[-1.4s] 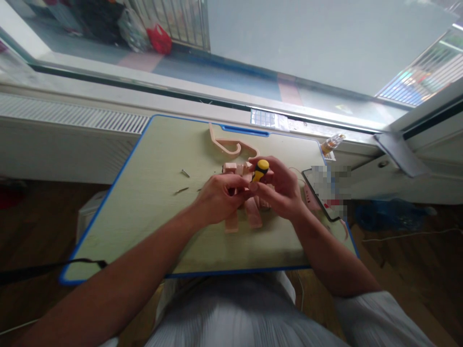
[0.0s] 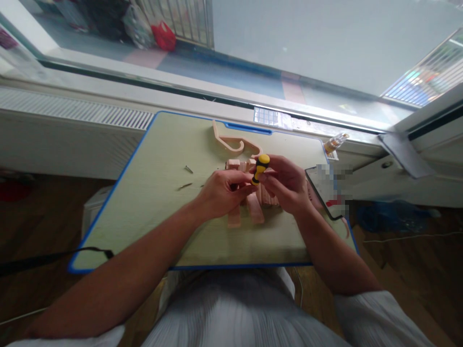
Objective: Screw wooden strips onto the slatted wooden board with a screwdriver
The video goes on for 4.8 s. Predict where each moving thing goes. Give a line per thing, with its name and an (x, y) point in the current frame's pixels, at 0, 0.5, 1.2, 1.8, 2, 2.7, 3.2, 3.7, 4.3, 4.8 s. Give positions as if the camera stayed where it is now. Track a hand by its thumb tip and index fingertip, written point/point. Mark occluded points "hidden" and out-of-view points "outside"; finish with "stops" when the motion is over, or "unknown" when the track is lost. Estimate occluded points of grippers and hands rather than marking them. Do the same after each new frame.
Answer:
right hand: (259, 178)/(259, 159) (255, 183)/(263, 170) (252, 182)/(268, 171) (259, 178)/(262, 163) (255, 181)/(267, 168) (259, 178)/(259, 167) (253, 183)/(264, 170) (257, 180)/(253, 172) (250, 189)/(265, 178) (259, 180)/(257, 167)

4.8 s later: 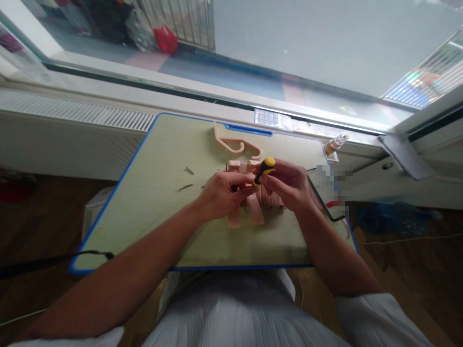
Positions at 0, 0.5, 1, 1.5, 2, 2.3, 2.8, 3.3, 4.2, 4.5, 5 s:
left hand: (259, 189)/(259, 187) (253, 191)/(254, 188) (258, 188)/(260, 185) (260, 187)/(256, 186) (257, 186)/(258, 185) (258, 188)/(257, 184) (260, 186)/(259, 183) (260, 189)/(258, 183) (257, 184)/(260, 180) (260, 188)/(260, 177) (258, 184)/(261, 176)
right hand: (260, 181)/(257, 168) (252, 186)/(265, 173) (259, 179)/(256, 165) (251, 180)/(261, 169) (265, 170)/(261, 148) (263, 174)/(264, 151) (267, 173)/(261, 151) (262, 176)/(265, 157) (261, 176)/(267, 159) (257, 179)/(271, 163) (261, 177)/(261, 157)

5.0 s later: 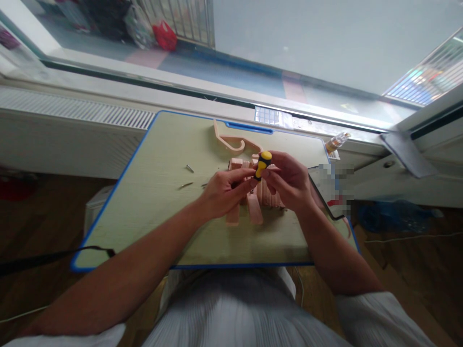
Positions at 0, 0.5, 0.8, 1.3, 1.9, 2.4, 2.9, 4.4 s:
right hand: (262, 175)/(262, 155) (256, 179)/(269, 161) (262, 174)/(263, 153) (256, 180)/(264, 160) (262, 175)/(258, 162) (255, 183)/(261, 169) (263, 179)/(259, 163) (264, 177)/(280, 164)

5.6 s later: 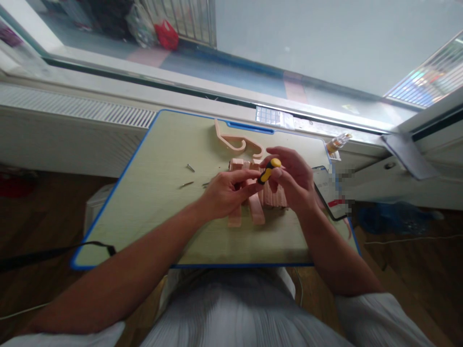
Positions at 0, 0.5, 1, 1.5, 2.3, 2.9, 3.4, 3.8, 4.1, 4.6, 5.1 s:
right hand: (270, 173)/(269, 155) (264, 177)/(274, 166) (268, 174)/(264, 159) (262, 180)/(274, 166) (263, 178)/(270, 165) (262, 182)/(272, 168) (268, 175)/(265, 161) (261, 182)/(270, 165) (272, 173)/(264, 159) (263, 180)/(273, 165) (268, 174)/(264, 162)

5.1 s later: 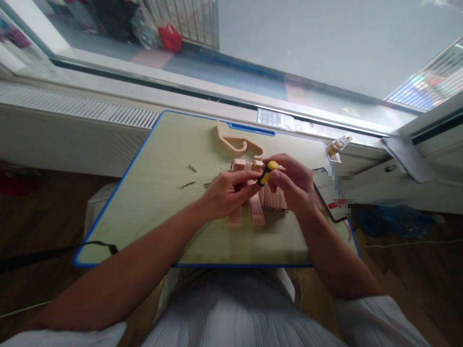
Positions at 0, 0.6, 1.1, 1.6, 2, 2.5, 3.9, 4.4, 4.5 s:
right hand: (270, 174)/(266, 163) (264, 183)/(277, 170) (267, 177)/(269, 164) (271, 175)/(269, 160) (268, 177)/(270, 165) (272, 175)/(268, 157) (269, 177)/(269, 166) (264, 179)/(270, 163) (270, 175)/(267, 157)

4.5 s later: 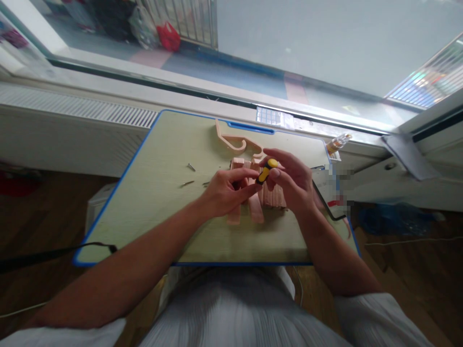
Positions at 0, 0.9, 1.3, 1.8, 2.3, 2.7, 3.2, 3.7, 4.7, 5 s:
right hand: (268, 173)/(265, 155) (261, 179)/(275, 167) (272, 172)/(264, 157) (261, 180)/(270, 166) (268, 173)/(263, 158) (260, 181)/(268, 164) (258, 190)/(263, 190) (259, 191)/(263, 191) (272, 171)/(266, 157) (262, 181)/(266, 166)

